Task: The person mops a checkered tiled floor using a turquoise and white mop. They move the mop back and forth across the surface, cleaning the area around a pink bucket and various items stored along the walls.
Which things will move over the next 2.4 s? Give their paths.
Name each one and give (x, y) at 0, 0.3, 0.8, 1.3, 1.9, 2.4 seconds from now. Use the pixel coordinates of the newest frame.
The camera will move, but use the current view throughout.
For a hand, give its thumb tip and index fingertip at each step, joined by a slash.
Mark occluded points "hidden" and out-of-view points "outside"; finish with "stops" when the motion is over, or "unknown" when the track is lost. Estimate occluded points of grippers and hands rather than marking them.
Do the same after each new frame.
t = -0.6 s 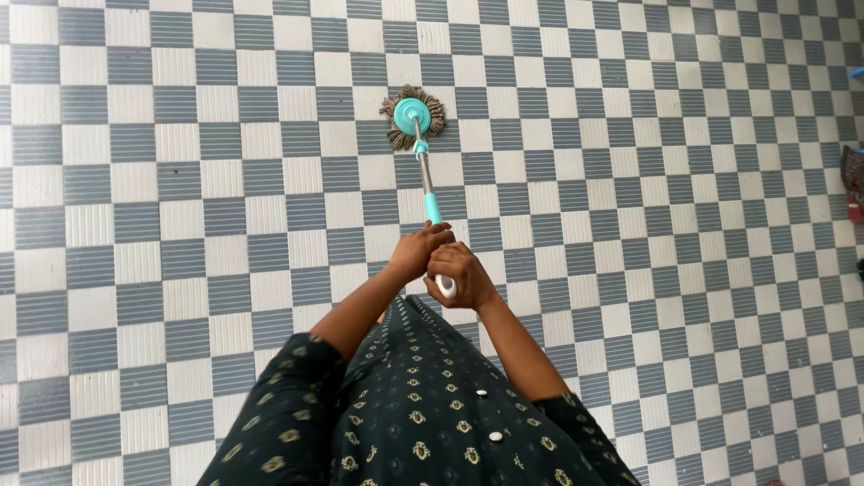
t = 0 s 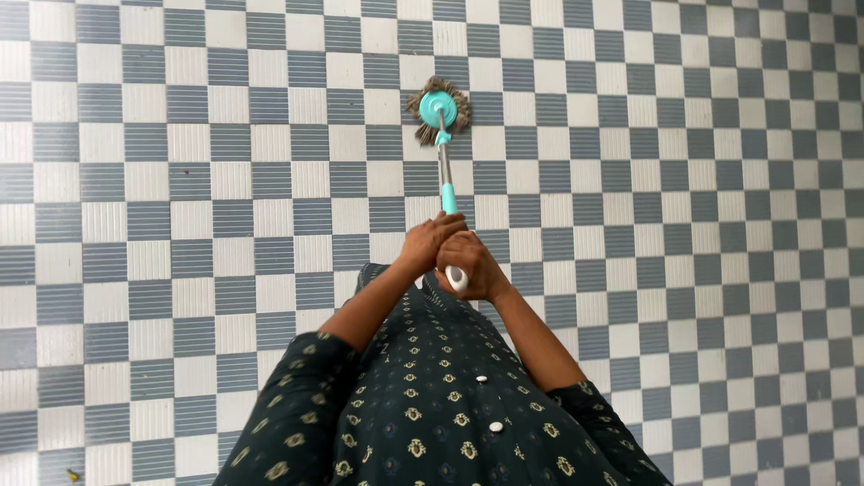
turquoise and white mop: (445, 167) (463, 148) (464, 118) (462, 132) (448, 186) (460, 296)
left hand: (454, 243)/(462, 230) (482, 217)/(489, 206) (506, 170)/(507, 152) (503, 190)/(502, 172) (479, 250)/(480, 238) (513, 323)/(517, 304)
right hand: (442, 275)/(447, 270) (484, 257)/(492, 251) (521, 191)/(531, 185) (516, 220)/(525, 215) (484, 291)/(490, 288) (536, 399)/(544, 390)

